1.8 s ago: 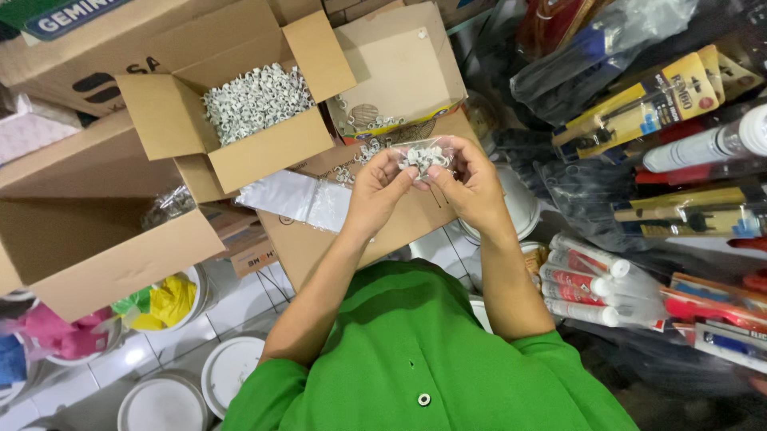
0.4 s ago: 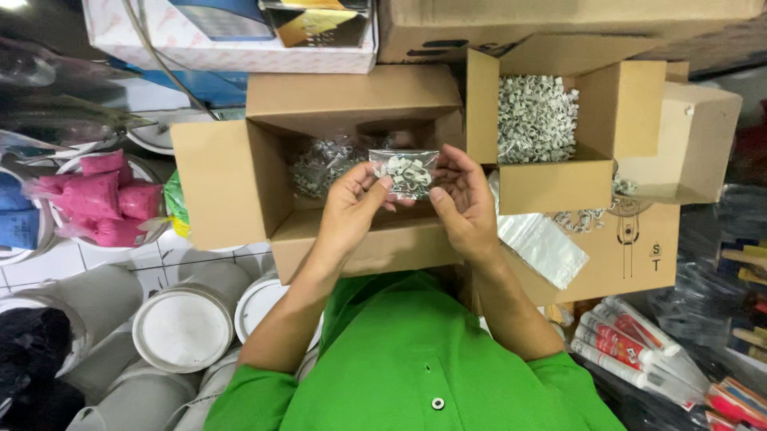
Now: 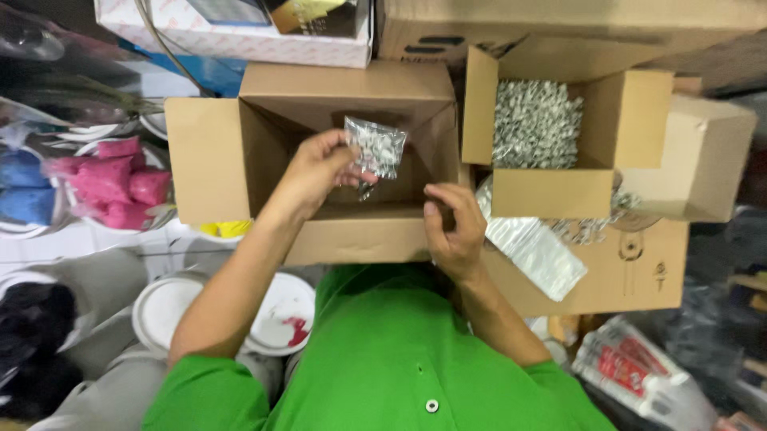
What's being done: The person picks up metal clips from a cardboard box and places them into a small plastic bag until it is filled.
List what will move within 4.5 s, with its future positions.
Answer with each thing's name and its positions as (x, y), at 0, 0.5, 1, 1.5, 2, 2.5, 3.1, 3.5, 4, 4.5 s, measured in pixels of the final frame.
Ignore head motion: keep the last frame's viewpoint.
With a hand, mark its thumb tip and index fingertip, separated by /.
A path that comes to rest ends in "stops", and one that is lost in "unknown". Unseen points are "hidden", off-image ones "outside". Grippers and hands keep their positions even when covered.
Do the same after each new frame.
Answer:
clear plastic bag full of white clips: (375, 148) (388, 144) (382, 154) (380, 153) (380, 154) (390, 182) stops
small clear plastic bag: (551, 263) (551, 263) (551, 263) (551, 263) (551, 263) (551, 263) (551, 263) (551, 263) (616, 297) (620, 300)
left hand: (357, 149)/(363, 145) (379, 137)/(382, 135) (361, 152)/(366, 152) (355, 147)/(359, 145) (367, 158)/(367, 158) (452, 286)/(438, 277) (564, 322)/(585, 299) (582, 305)/(593, 269) (578, 305)/(582, 267) (574, 311)/(593, 273)
right hand: (430, 202)/(432, 187) (425, 180)/(421, 169) (436, 182)/(432, 170) (434, 176)/(428, 165) (429, 180)/(423, 167) (489, 228)/(492, 226) (635, 308)/(653, 295) (614, 301)/(625, 294) (603, 288)/(610, 288) (607, 285)/(614, 281)

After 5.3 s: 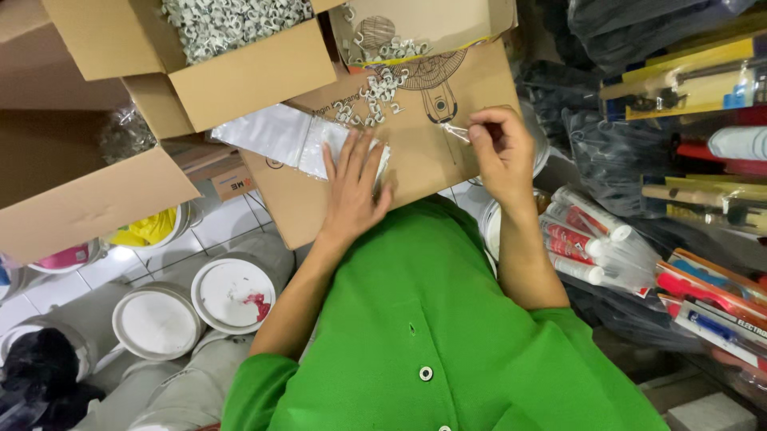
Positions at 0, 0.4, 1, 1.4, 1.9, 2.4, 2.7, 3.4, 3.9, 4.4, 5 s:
small clear plastic bag: (455, 133) (462, 134) (428, 136) (406, 144) (387, 127) (388, 119) (394, 117) (396, 122) (412, 146) (413, 149) (412, 124)
left hand: (389, 181)/(379, 144) (412, 154)/(412, 129) (396, 142)/(396, 144) (404, 140)/(392, 146) (415, 161)/(408, 154) (404, 145)/(395, 149) (398, 141)/(389, 145) (418, 163)/(412, 160) (413, 162)/(408, 92) (416, 152)/(414, 99) (377, 126)/(380, 134)
right hand: (474, 127)/(474, 118) (481, 127)/(487, 116) (471, 108)/(475, 97) (418, 141)/(424, 115) (424, 130)/(413, 123) (411, 140)/(422, 113) (416, 145)/(418, 139) (420, 136)/(406, 117) (425, 148)/(408, 137) (423, 146)/(406, 132) (442, 138)/(427, 129)

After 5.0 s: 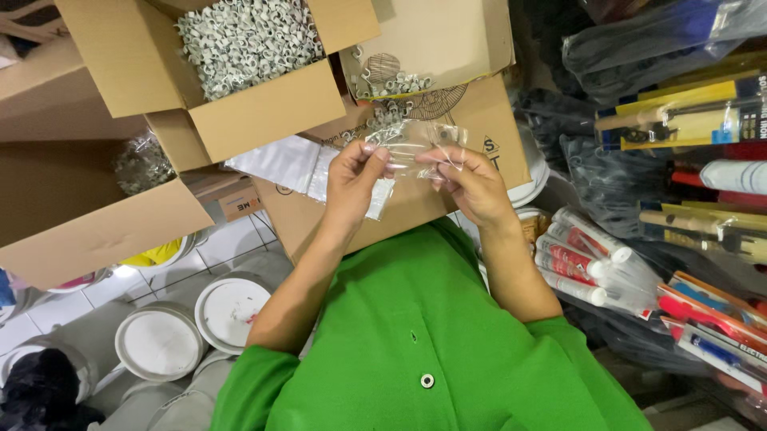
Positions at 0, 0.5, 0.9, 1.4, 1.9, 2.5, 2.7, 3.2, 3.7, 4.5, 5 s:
small clear plastic bag: (415, 148) (409, 143) (409, 147) (403, 153) (395, 155) (393, 156) (382, 154) (382, 175) (368, 175) stops
left hand: (383, 152)/(385, 159) (374, 152)/(375, 161) (379, 158)/(379, 163) (371, 158)/(373, 163) (371, 159)/(379, 169) (368, 161)/(374, 171) (374, 170)/(347, 148) (396, 187)/(387, 151) (379, 173)/(359, 153) stops
right hand: (444, 164)/(430, 155) (436, 159)/(440, 145) (437, 159)/(435, 145) (431, 185)/(416, 158) (425, 177)/(415, 166) (428, 153)/(412, 150) (425, 160)/(412, 153) (392, 192)/(388, 179) (402, 144)/(397, 120) (408, 140)/(407, 125) (427, 131)/(429, 123)

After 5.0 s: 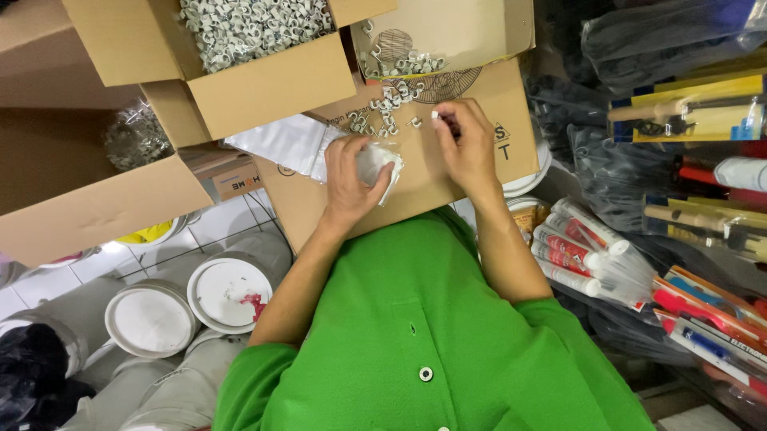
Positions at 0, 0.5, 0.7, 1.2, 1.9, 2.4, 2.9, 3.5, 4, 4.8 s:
small white cable clip: (435, 115) (394, 146) (392, 144) (394, 141) (389, 155) hidden hidden hidden hidden hidden
small white cable clip: hidden hidden hidden hidden hidden hidden hidden (430, 112) (411, 139) hidden
right hand: (436, 119)/(439, 110) (399, 151)/(398, 139) (396, 150)/(396, 140) (399, 148)/(401, 136) (398, 156)/(397, 149) (392, 166)/(391, 157) (411, 114)/(414, 82) (429, 119)/(427, 99) (408, 146)/(411, 134) (394, 161)/(388, 145)

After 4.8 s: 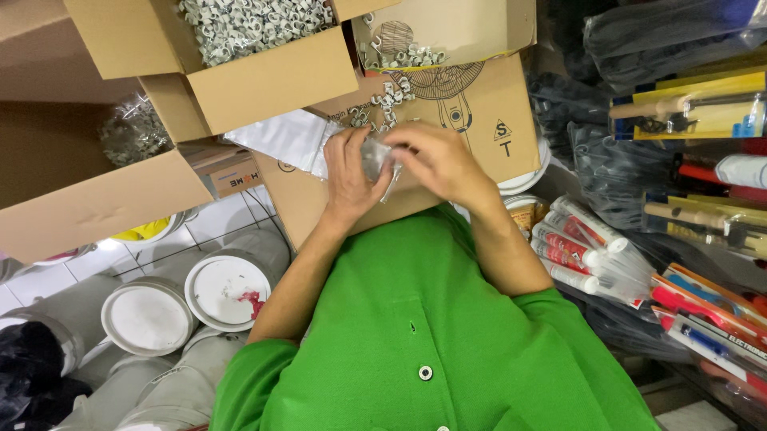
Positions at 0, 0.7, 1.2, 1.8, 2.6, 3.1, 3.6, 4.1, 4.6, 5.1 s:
small white cable clip: hidden hidden hidden hidden hidden (410, 99) (420, 106) (421, 118) (385, 151) hidden
right hand: (398, 156)/(392, 139) (400, 139)/(400, 119) (407, 129)/(408, 120) (410, 125)/(412, 117) (401, 151)/(395, 139) (410, 105)/(409, 87) (419, 113)/(424, 101) (423, 122)/(430, 111) (394, 159)/(386, 143) (407, 118)/(409, 83)

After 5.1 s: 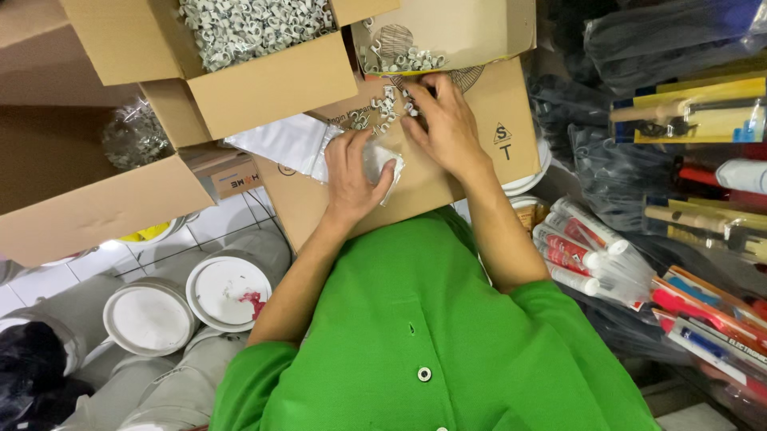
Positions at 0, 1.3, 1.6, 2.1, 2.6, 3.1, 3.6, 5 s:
small white cable clip: (411, 109) (420, 113) (397, 142) hidden hidden hidden hidden hidden
small white cable clip: hidden hidden hidden (391, 92) (397, 99) (404, 105) stops
right hand: (409, 121)/(410, 86) (421, 119)/(420, 108) (403, 148)/(403, 138) (435, 110)/(429, 101) (408, 116)/(393, 88) (415, 116)/(416, 101) (428, 121)/(426, 111) (409, 112)/(406, 100)

